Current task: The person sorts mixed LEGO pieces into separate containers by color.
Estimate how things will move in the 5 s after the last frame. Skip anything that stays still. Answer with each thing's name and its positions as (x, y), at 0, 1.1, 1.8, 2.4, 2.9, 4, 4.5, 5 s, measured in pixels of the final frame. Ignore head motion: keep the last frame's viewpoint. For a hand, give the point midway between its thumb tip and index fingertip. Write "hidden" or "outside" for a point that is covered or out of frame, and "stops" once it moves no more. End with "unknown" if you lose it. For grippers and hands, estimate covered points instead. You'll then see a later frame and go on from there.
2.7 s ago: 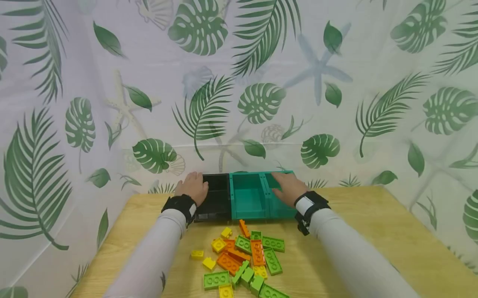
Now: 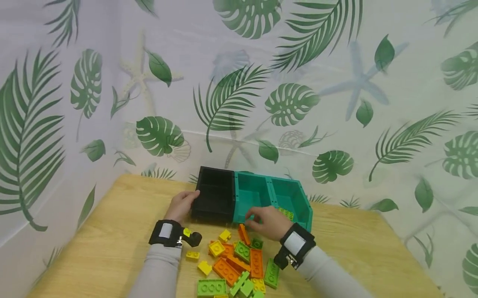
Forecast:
orange LEGO plate: (244, 234) (248, 203) (252, 202) stops
small green LEGO brick: (257, 244) (257, 244) (257, 244) (267, 250) (287, 216) (284, 207) stops
right hand: (254, 215) (255, 205) (257, 213) (272, 245) (282, 213) (277, 215) (313, 196) (310, 201)

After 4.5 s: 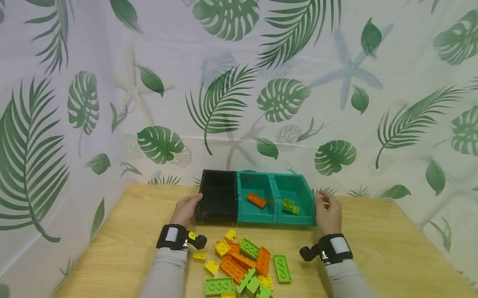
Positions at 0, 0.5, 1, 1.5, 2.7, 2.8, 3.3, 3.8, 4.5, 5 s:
small yellow LEGO brick: (231, 235) (231, 235) (235, 233) (220, 194) (226, 203) stops
square yellow LEGO brick: (222, 248) (222, 248) (222, 248) (222, 248) (217, 244) (217, 244) (212, 221) (217, 208) (222, 192) (222, 192)

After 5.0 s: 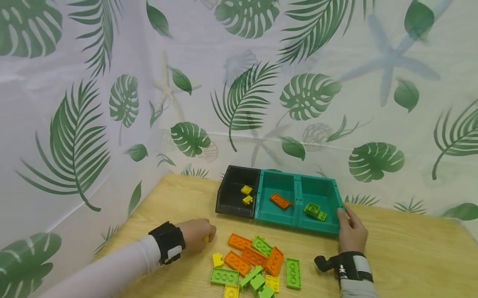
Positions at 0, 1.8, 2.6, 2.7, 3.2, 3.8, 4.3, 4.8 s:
small yellow LEGO brick: (206, 239) (239, 195) stops
long green LEGO plate: (262, 246) (262, 246) (262, 246) (263, 246) (262, 246) (302, 206) (305, 209) (308, 211)
right hand: (342, 201) (347, 204) (271, 234) (269, 238) (271, 240) (300, 200) (318, 200) (317, 196)

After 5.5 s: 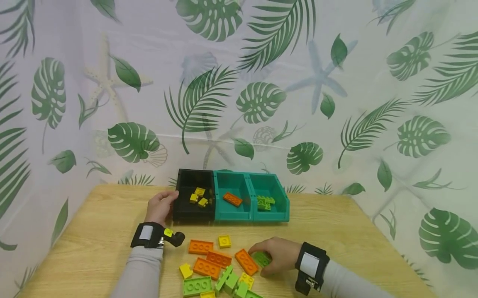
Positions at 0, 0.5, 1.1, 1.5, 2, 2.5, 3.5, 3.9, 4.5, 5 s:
long green LEGO plate: (262, 260) (274, 216) (261, 200) (265, 201) (270, 202) stops
orange LEGO plate: (246, 262) (246, 262) (246, 262) (246, 262) (246, 262) (243, 242) (233, 212) (230, 202) stops
right hand: (260, 254) (269, 214) (265, 193) (266, 185) (244, 228) (242, 236) (230, 194) (239, 186) (226, 223) (227, 231)

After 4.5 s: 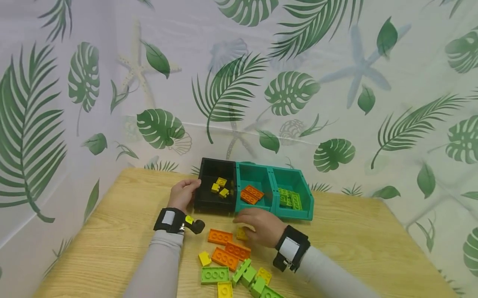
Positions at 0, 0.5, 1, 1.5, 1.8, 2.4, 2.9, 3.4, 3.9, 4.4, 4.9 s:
square yellow LEGO plate: (242, 234) (245, 230) (232, 216) (220, 202) (213, 194) stops
orange LEGO plate: (220, 237) (220, 237) (220, 237) (220, 237) (220, 237) (220, 237) (220, 237) (220, 237) (228, 233) (251, 193) hidden
left hand: (210, 178) (210, 178) (210, 178) (210, 179) (210, 179) (210, 179) (208, 178) (232, 220) (235, 227) (255, 193) (266, 192)
right hand: (246, 217) (247, 226) (235, 212) (216, 192) (217, 184) (311, 182) (308, 187) stops

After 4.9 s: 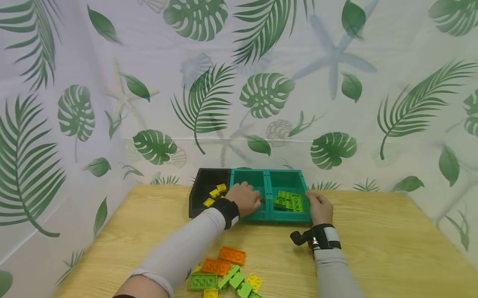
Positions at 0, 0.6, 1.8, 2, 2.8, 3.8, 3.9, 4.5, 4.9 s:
orange LEGO plate: (232, 256) (232, 256) (241, 242) (247, 225) hidden (242, 188) stops
left hand: (261, 197) (266, 192) (248, 234) (260, 218) (264, 192) (266, 271) (267, 273) (260, 243) (230, 200)

